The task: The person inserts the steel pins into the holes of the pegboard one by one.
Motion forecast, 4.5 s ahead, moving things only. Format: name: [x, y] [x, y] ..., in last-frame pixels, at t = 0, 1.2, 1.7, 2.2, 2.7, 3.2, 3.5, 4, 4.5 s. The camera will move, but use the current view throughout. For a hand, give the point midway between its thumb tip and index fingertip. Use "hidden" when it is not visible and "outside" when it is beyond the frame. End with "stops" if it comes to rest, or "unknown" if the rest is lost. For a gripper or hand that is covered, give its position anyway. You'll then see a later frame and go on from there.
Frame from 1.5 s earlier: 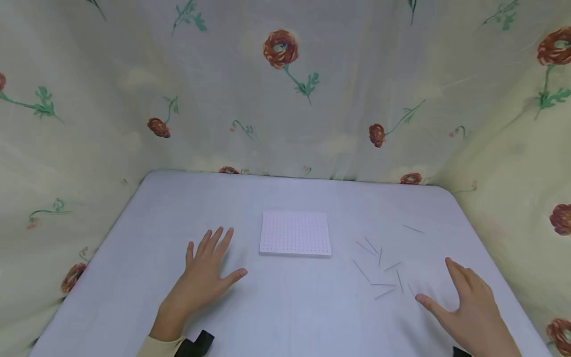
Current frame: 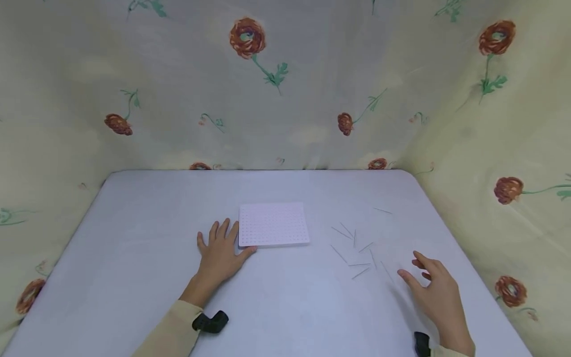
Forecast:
thin steel pin: [387, 271] [387, 271] [387, 271] [389, 269] [397, 282] [394, 281] [389, 279] stops
right hand: [405, 255] [396, 273] [398, 272] [399, 269] [398, 265] [395, 270] [395, 269] [396, 266] [398, 270]

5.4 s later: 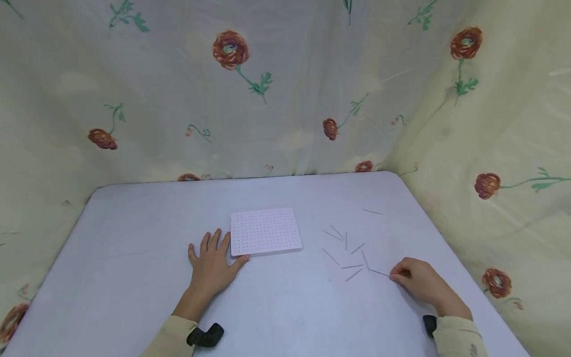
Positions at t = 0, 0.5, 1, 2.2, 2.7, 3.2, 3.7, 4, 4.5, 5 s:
thin steel pin: [379, 273] [380, 270] hidden [346, 227] [298, 213] [245, 212] [232, 220] [231, 222] stops
right hand: [391, 271] [392, 270] [395, 257] [351, 218] [303, 203] [252, 201] [239, 209] [238, 213] [239, 215] [239, 218]

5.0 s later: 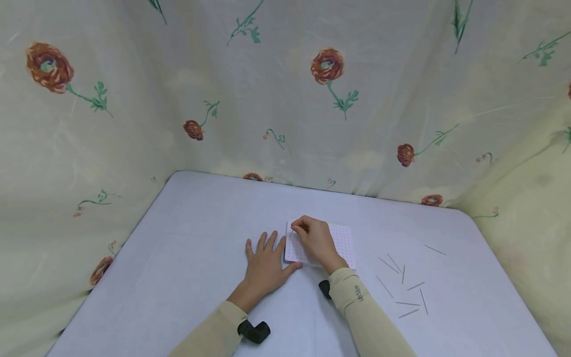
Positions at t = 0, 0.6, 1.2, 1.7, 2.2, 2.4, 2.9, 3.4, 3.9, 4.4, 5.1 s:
right hand: [298, 224] [298, 225] [335, 223] [376, 227] [418, 238] [427, 241] [442, 241] [446, 242] [442, 244] [441, 247] [439, 247]

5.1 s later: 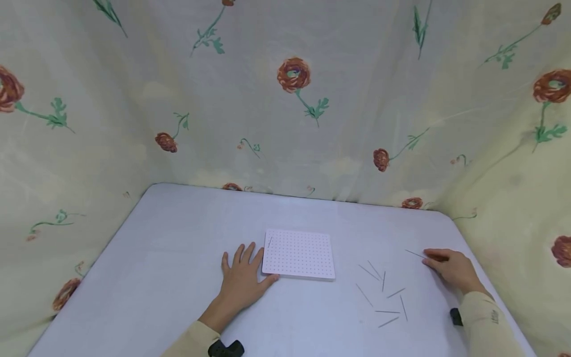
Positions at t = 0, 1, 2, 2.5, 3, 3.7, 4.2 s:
thin steel pin: [415, 254] [413, 256] [417, 250] [404, 232] [378, 229] [340, 232] [322, 235]
right hand: [420, 250] [420, 255] [423, 250] [410, 231] [387, 227] [351, 224] [329, 220]

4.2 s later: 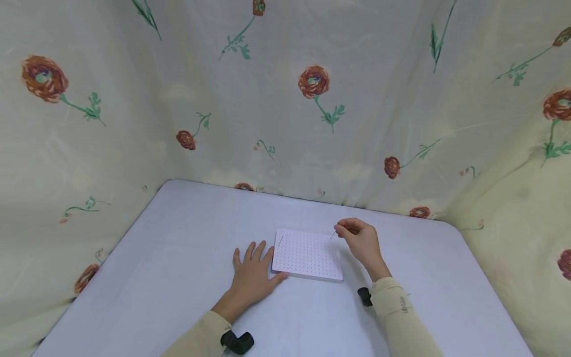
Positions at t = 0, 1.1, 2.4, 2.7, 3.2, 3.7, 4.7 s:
thin steel pin: [332, 236] [287, 235] [284, 242] stops
right hand: [339, 222] [294, 226] [289, 236] [289, 236] [307, 232] [344, 236] [412, 275]

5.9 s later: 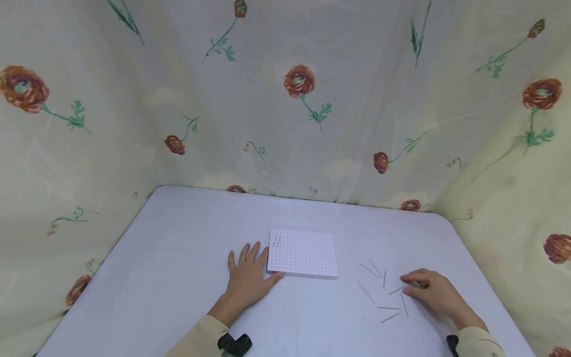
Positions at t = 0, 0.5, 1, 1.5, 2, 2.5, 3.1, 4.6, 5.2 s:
thin steel pin: [396, 291] [396, 290] [392, 287] [399, 274] [399, 256] [381, 259] [356, 252] [290, 237] [283, 241]
right hand: [399, 277] [400, 280] [401, 282] [406, 272] [406, 252] [389, 249] [362, 241] [297, 228] [291, 233]

